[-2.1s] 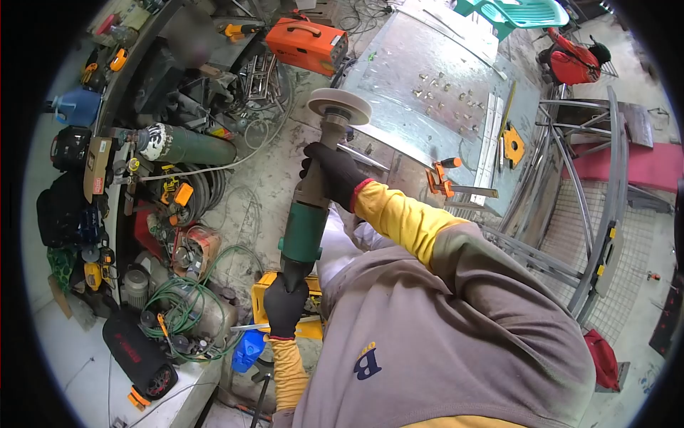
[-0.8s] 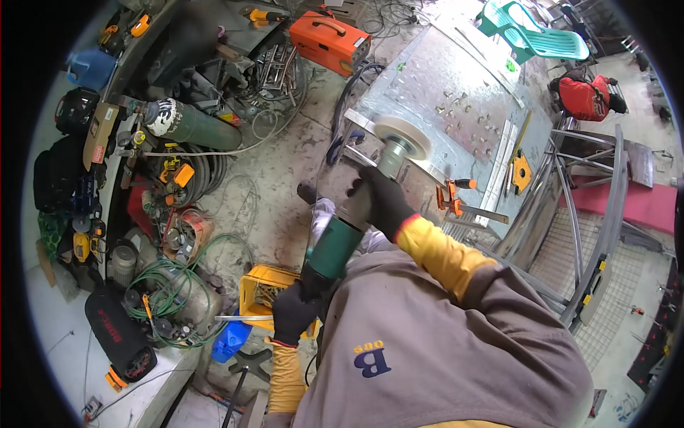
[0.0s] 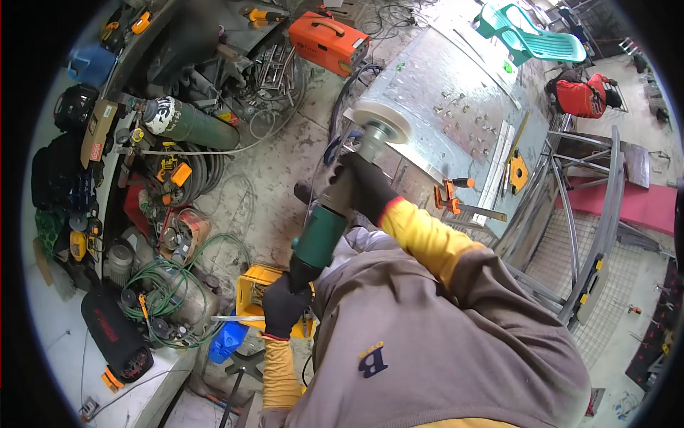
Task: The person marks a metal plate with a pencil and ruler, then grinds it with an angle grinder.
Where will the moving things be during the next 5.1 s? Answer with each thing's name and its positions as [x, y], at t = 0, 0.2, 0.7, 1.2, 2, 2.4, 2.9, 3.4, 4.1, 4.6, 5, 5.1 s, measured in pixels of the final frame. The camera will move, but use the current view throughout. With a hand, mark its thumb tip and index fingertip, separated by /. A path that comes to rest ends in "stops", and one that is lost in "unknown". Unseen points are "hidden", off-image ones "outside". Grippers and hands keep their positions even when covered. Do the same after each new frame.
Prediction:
green straight grinder with buffing wheel: [336, 201] [331, 198] [338, 200] [364, 223] [366, 219] [339, 201] [340, 207] [301, 215] [257, 96] [310, 84] [397, 51] [403, 54]
left hand: [310, 288]/[300, 285] [305, 284]/[294, 282] [307, 286]/[297, 282] [321, 297]/[309, 291] [323, 299]/[310, 292] [307, 287]/[296, 284] [313, 292]/[300, 286] [293, 225]/[290, 213] [200, 196]/[201, 178] [239, 150]/[243, 134] [314, 94]/[312, 86] [322, 93]/[320, 86]
right hand: [346, 156]/[343, 162] [341, 152]/[338, 158] [349, 156]/[347, 163] [373, 185]/[372, 183] [380, 180]/[374, 182] [349, 155]/[347, 161] [347, 160]/[345, 165] [316, 162]/[307, 169] [275, 36]/[270, 33] [353, 43]/[348, 47] [430, 31]/[425, 36] [433, 34]/[429, 41]

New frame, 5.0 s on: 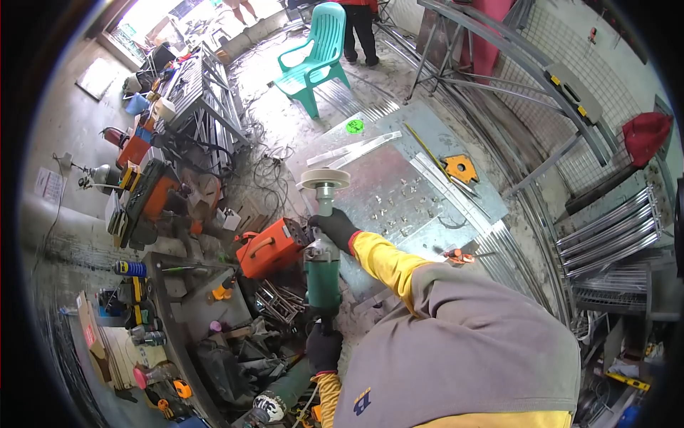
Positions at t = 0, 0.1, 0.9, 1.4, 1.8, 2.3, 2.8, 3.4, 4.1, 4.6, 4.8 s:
green straight grinder with buffing wheel: [323, 255] [326, 250] [343, 237] stops
left hand: [336, 332]/[327, 328] [337, 326]/[329, 322] [348, 309]/[340, 303] stops
right hand: [311, 219]/[313, 220] [315, 216]/[319, 217] [335, 205]/[336, 207] [337, 203]/[338, 204] stops

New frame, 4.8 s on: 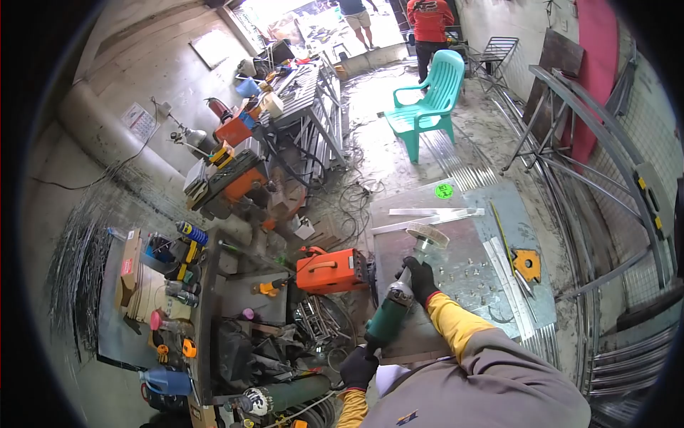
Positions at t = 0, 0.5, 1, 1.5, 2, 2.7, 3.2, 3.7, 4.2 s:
green straight grinder with buffing wheel: [399, 295] [399, 294] [400, 294] [399, 294] [400, 295] [401, 294] [402, 295] [402, 292] [416, 271]
left hand: [375, 355]/[368, 352] [375, 354]/[369, 351] [374, 356]/[367, 353] [374, 357]/[367, 354] [372, 356]/[364, 353] [370, 356]/[362, 356] [372, 354]/[363, 355] [369, 349]/[360, 349] [367, 320]/[367, 308]
right hand: [406, 259]/[405, 263] [407, 258]/[406, 262] [406, 258]/[404, 262] [406, 257]/[404, 262] [409, 258]/[404, 264] [411, 259]/[406, 267] [412, 260]/[406, 266] [415, 254]/[410, 261] [431, 240]/[429, 241]

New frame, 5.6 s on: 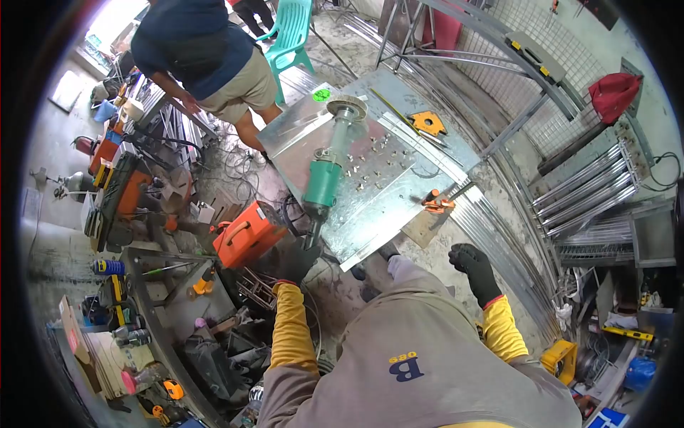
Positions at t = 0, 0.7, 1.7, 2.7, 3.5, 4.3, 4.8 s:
orange bar clamp: [437, 202] [437, 202] [431, 199] [426, 199] [424, 201] [458, 222] [500, 234]
flat metal strip: [379, 239] [379, 239] [379, 239] [379, 239] [379, 239] [381, 239] [299, 144]
left hand: [317, 246]/[312, 247] [287, 251]/[278, 243] [443, 202]/[435, 184] [440, 196]/[430, 187] [443, 196]/[428, 197] [404, 217]/[403, 207] [316, 123]/[313, 128]
right hand: [459, 254]/[453, 248] [452, 231]/[467, 208] [437, 208]/[431, 197] [435, 206]/[430, 196] [435, 207]/[429, 197] [466, 223]/[459, 214] [501, 238]/[499, 233]

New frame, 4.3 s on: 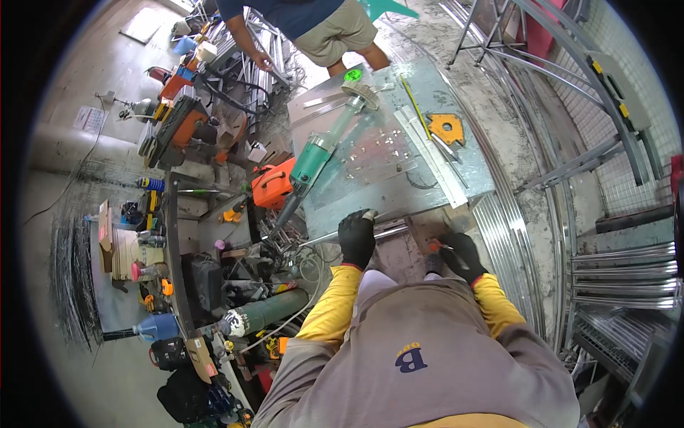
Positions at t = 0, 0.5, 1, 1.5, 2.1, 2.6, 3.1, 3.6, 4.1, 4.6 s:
orange bar clamp: [438, 246] [489, 279] [482, 309] [502, 278] [527, 264] [519, 265] [500, 257] [446, 258] [426, 239] [429, 217]
flat metal strip: [340, 232] [242, 143] [333, 90] [322, 101] stops
flat metal strip: [429, 157] [429, 157] [429, 157] [429, 157] [424, 159] [409, 163] [364, 218] [358, 212] [350, 218] [353, 227]
left hand: [372, 220]/[373, 210] [250, 129]/[255, 130] [325, 103]/[326, 93] [373, 160]/[385, 165] [445, 206]/[448, 211] [409, 203]/[417, 208] [315, 254]/[315, 252] [302, 224]/[295, 220] [364, 232]/[358, 212] [360, 235]/[362, 222]
right hand: [442, 251]/[437, 239] [484, 286]/[486, 278] [472, 304]/[477, 298] [498, 275]/[501, 268] [521, 263]/[521, 256] [512, 265]/[511, 258] [495, 260]/[494, 253] [438, 262]/[439, 252] [417, 244]/[417, 236] [422, 224]/[424, 210]

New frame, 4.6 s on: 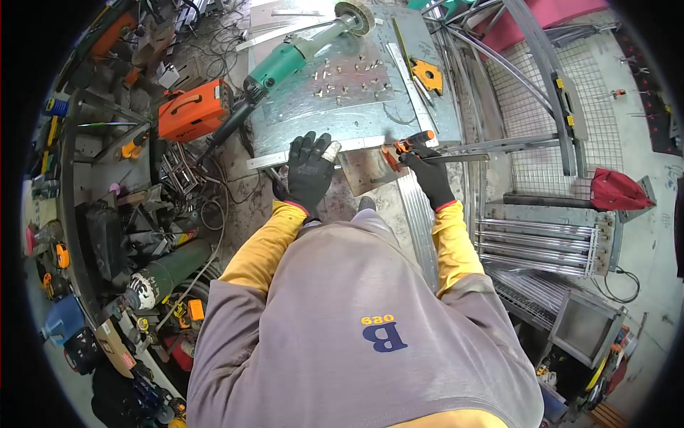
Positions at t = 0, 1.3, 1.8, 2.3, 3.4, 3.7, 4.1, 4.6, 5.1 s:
orange bar clamp: [409, 152] [393, 145] [398, 152] [398, 151] [402, 153] [398, 150] [397, 163] [399, 146] [402, 145]
left hand: [330, 161]/[338, 145] [384, 150]/[382, 127] [386, 149]/[388, 133] [387, 151]/[389, 132] [402, 156]/[405, 134] [387, 153]/[394, 133] [385, 151]/[391, 134] [388, 150]/[386, 134] [391, 149]/[390, 137]
right hand: [407, 157]/[405, 144] [395, 154]/[392, 138] [394, 159]/[393, 142] [394, 160]/[393, 143] [394, 159]/[392, 146] [396, 158]/[393, 144] [395, 164]/[395, 146] [402, 157]/[396, 141] [411, 153]/[405, 139]

